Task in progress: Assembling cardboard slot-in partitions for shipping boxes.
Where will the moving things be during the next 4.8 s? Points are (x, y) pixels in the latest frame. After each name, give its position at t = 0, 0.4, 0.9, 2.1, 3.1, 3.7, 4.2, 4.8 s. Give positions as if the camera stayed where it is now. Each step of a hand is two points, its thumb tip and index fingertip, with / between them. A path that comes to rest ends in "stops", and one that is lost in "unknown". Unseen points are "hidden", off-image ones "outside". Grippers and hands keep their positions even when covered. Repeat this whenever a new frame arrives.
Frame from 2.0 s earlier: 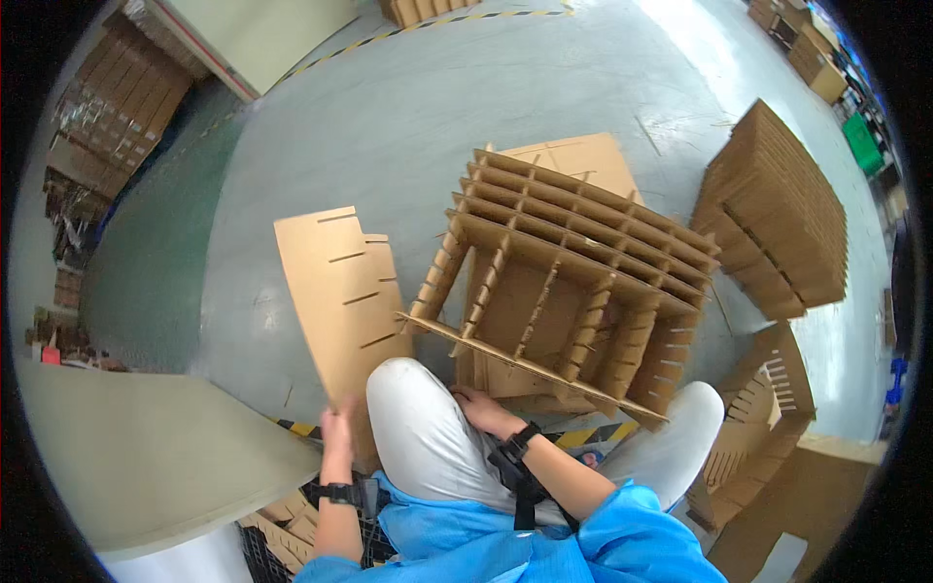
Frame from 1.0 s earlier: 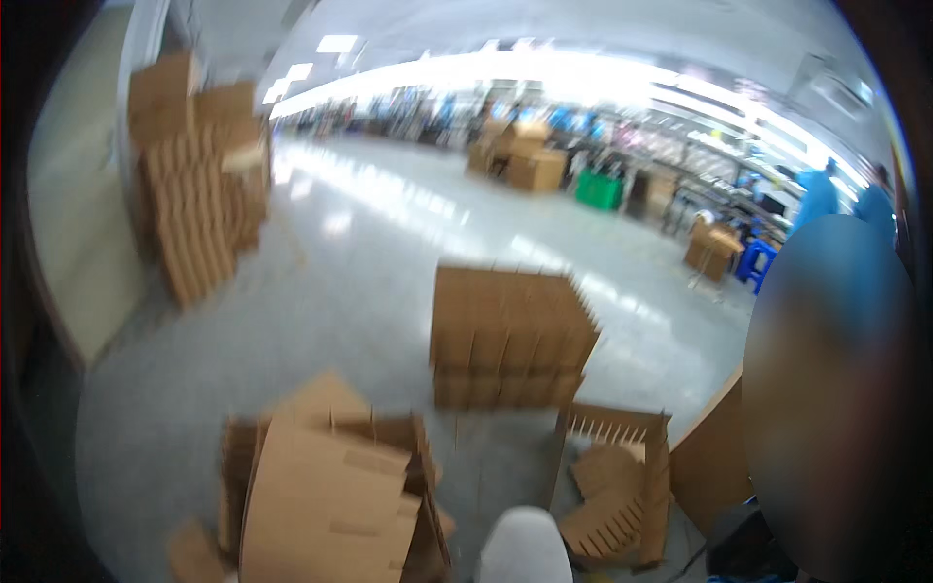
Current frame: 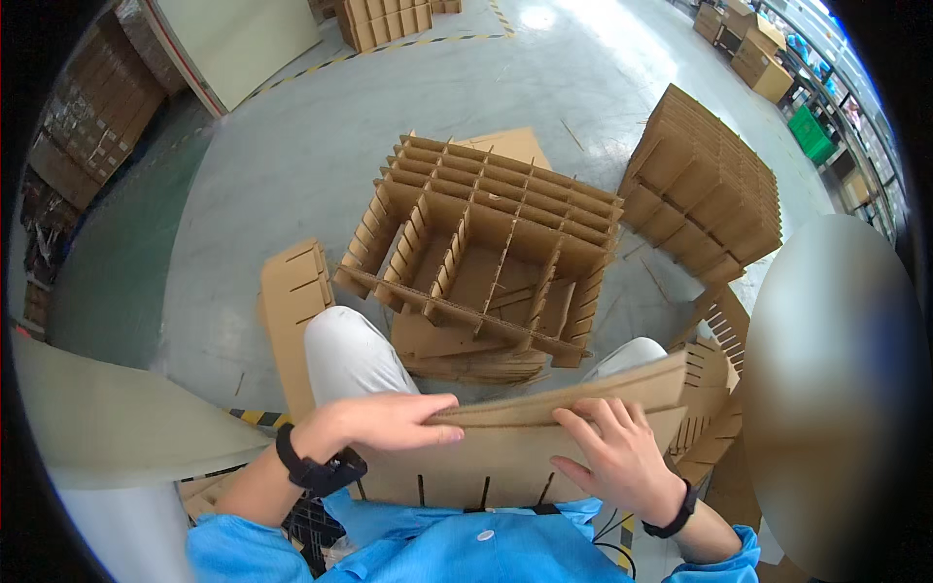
slotted cardboard sheet: (503, 459) (484, 484) (508, 156) (486, 212) (492, 234) stops
slotted cardboard sheet: (539, 410) (529, 434) (516, 447) stops
slotted cardboard sheet: (539, 401) hidden hidden hidden hidden hidden hidden (517, 404)
left hand: (461, 435)/(450, 414) (462, 416)/(458, 404) (487, 392)/(490, 367) (346, 146)/(358, 161) (371, 178)/(367, 186) (410, 200)/(389, 170) (407, 217)/(391, 198) (383, 443)/(375, 406)
right hand: (566, 466)/(565, 423) (604, 509)/(615, 491) (639, 174)/(638, 171) (572, 186)/(583, 195) (599, 232)/(612, 213) (558, 251)/(586, 222) (561, 285)/(584, 261) (666, 476)/(683, 461)

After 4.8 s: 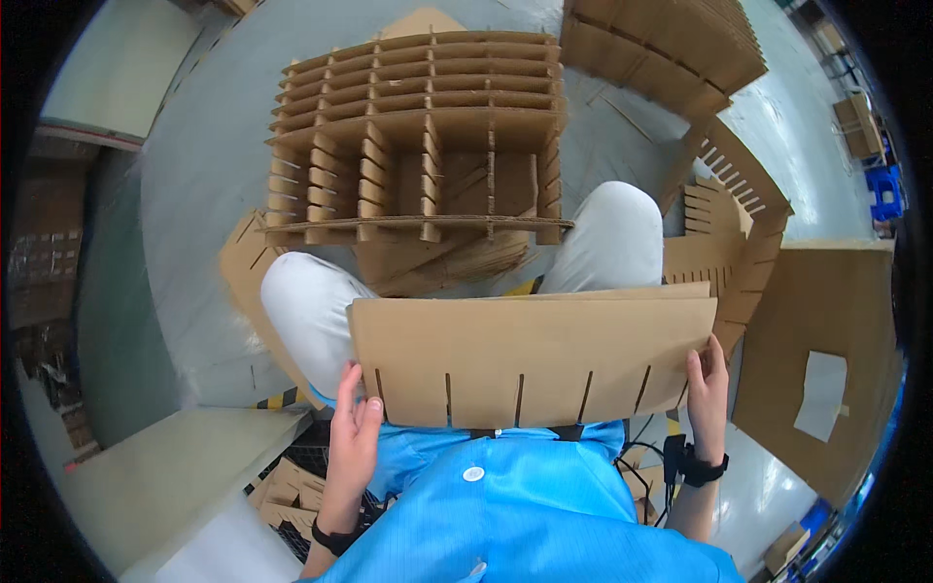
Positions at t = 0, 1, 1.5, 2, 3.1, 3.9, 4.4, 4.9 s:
slotted cardboard sheet: (525, 360) (386, 97) (395, 98) (419, 93) (404, 145) (394, 140) (371, 145) (372, 135)
left hand: (370, 401)/(352, 362) (247, 149)/(243, 131) (254, 147)/(251, 134) (252, 150)/(250, 139) (288, 105)/(279, 102) (270, 101)/(271, 95) (322, 171)/(285, 155) (347, 189)/(305, 170)
right hand: (699, 355)/(714, 332) (594, 113)/(587, 106) (605, 113)/(603, 110) (596, 110)/(592, 100) (487, 84)/(502, 64) (486, 108)/(518, 120) (402, 144)/(420, 128) (418, 136)/(450, 120)

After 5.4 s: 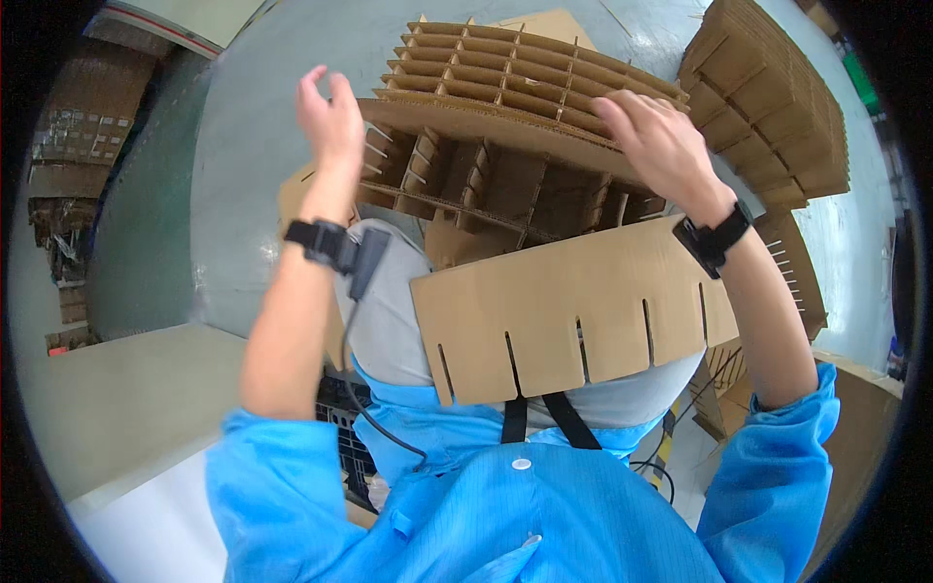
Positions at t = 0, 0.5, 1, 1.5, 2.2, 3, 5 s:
slotted cardboard sheet: (496, 133) (507, 134) (473, 130) (487, 119) (470, 103) (492, 103) (499, 168)
left hand: (343, 77)/(329, 70) (370, 53)/(369, 61) (317, 88)/(327, 89) (391, 128)/(390, 127) (397, 105)/(392, 104) (392, 105)/(392, 100) (472, 208)/(464, 207)
right hand: (597, 111)/(606, 114) (642, 122)/(644, 136) (615, 128)/(617, 121) (413, 112)/(430, 102) (426, 86)/(453, 76) (438, 85)/(456, 74) (604, 214)/(591, 184)

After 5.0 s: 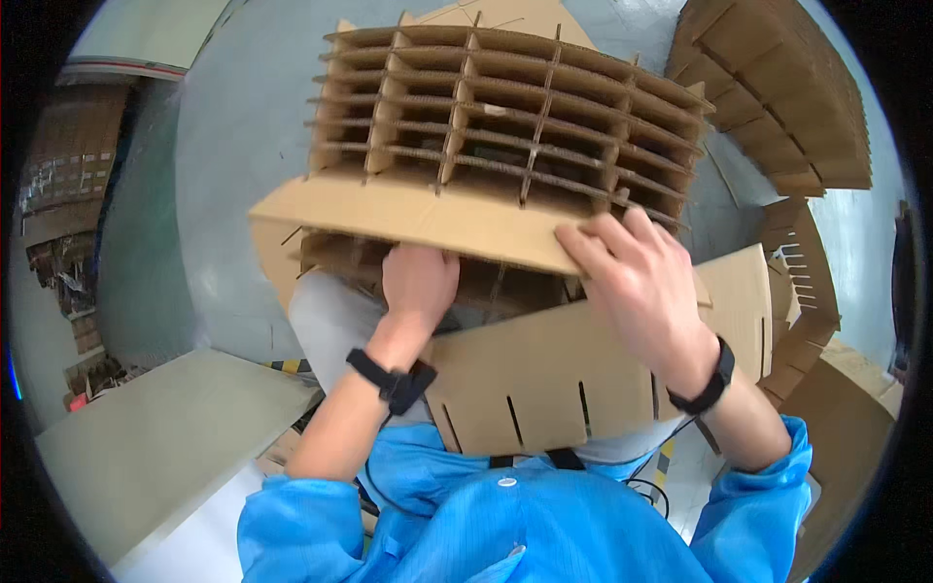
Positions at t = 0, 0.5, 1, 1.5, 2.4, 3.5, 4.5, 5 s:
slotted cardboard sheet: (466, 226) (436, 198) (414, 166) (424, 137) (432, 143) (485, 179) (479, 192) (479, 192)
slotted cardboard sheet: (576, 372) (576, 372) (576, 372) (576, 372) (576, 372) (576, 372) (570, 345) (552, 349)
partly assembled cardboard partition grid: (496, 168) (463, 168) (435, 192) (434, 182) (472, 170) (493, 169) (478, 240) (478, 240)
left hand: (449, 247)/(440, 243) (441, 232)/(431, 231) (444, 212)/(427, 205) (382, 177)/(379, 175) (327, 171)/(326, 157) (372, 99)/(351, 78) (387, 356)/(371, 318) (352, 387)/(351, 329)
right hand: (597, 273)/(581, 238) (594, 240)/(569, 208) (439, 178)/(443, 149) (394, 146)/(416, 123) (392, 162)/(408, 143) (539, 195)/(537, 128) (754, 307)/(769, 283) (801, 368)/(799, 337)

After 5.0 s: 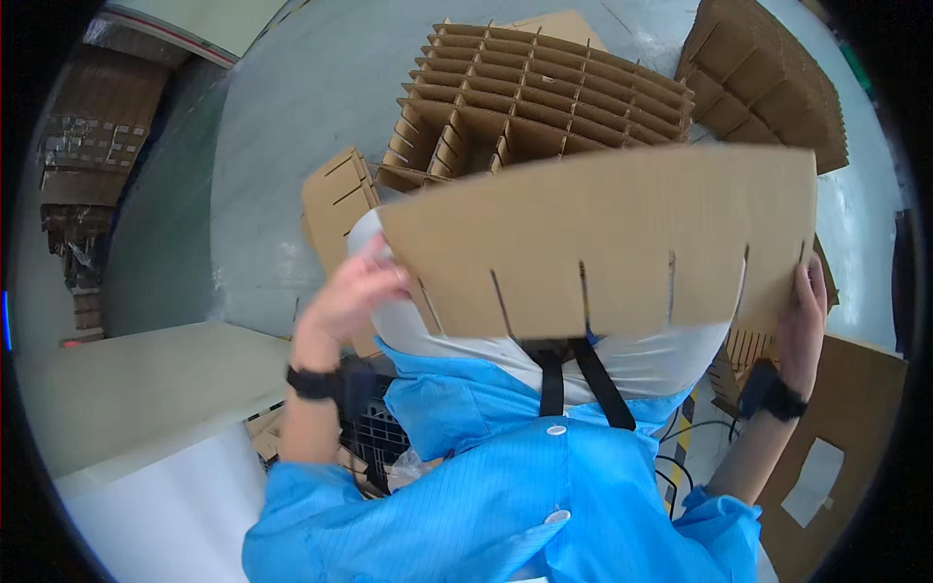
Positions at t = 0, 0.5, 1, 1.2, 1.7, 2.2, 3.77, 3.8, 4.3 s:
slotted cardboard sheet: (590, 245) (540, 95) (542, 123) (527, 177) (549, 112) (561, 115) (556, 135) stops
partly assembled cardboard partition grid: (539, 117) (539, 117) (539, 117) (539, 117) (539, 117) (539, 117) (560, 153) (560, 155) (541, 156)
left hand: (403, 269)/(409, 225) (374, 78)/(374, 64) (371, 108)/(377, 96) (372, 133)/(376, 131) (372, 79)/(377, 70) (375, 96)/(382, 86) (405, 197)/(391, 173) (407, 195)/(392, 174) (406, 195)/(390, 182)
right hand: (803, 269)/(795, 247) (724, 180)/(718, 167) (719, 214)/(714, 205) (705, 249)/(699, 225) (719, 209)/(718, 202) (705, 193)/(702, 184) (702, 194)/(709, 186) (703, 194)/(709, 186) (691, 179)/(693, 177)

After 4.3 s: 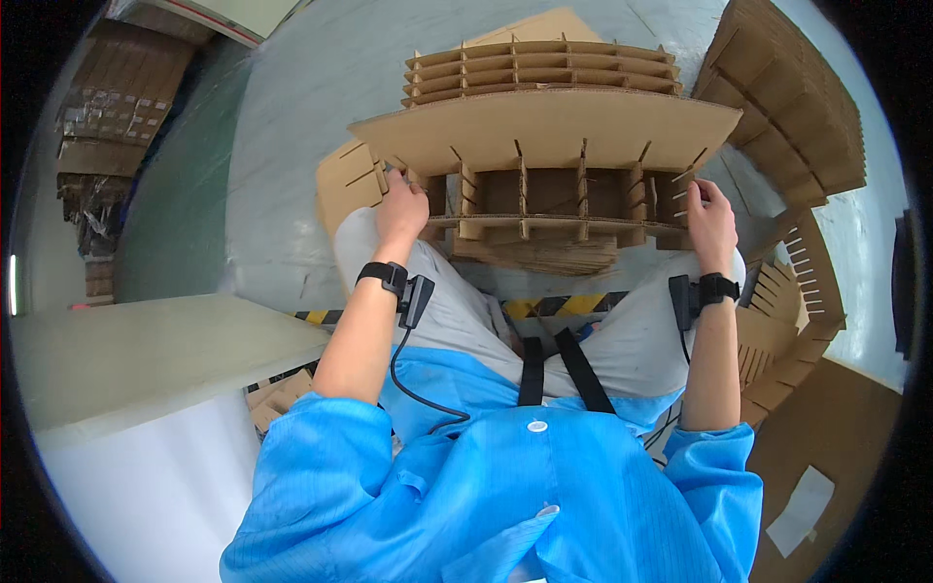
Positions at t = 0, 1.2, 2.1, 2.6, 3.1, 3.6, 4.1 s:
left hand: (413, 184)/(399, 171) (426, 169)/(403, 174) (431, 173)/(406, 178) (431, 174)/(409, 178) (425, 170)/(403, 171) (337, 195)/(335, 179) (640, 381)/(648, 373)
right hand: (695, 184)/(698, 182) (660, 292)/(671, 281) (663, 276)/(672, 265) (665, 288)/(672, 284) (680, 300)/(675, 290) (652, 330)/(645, 319) (686, 400)/(685, 392)

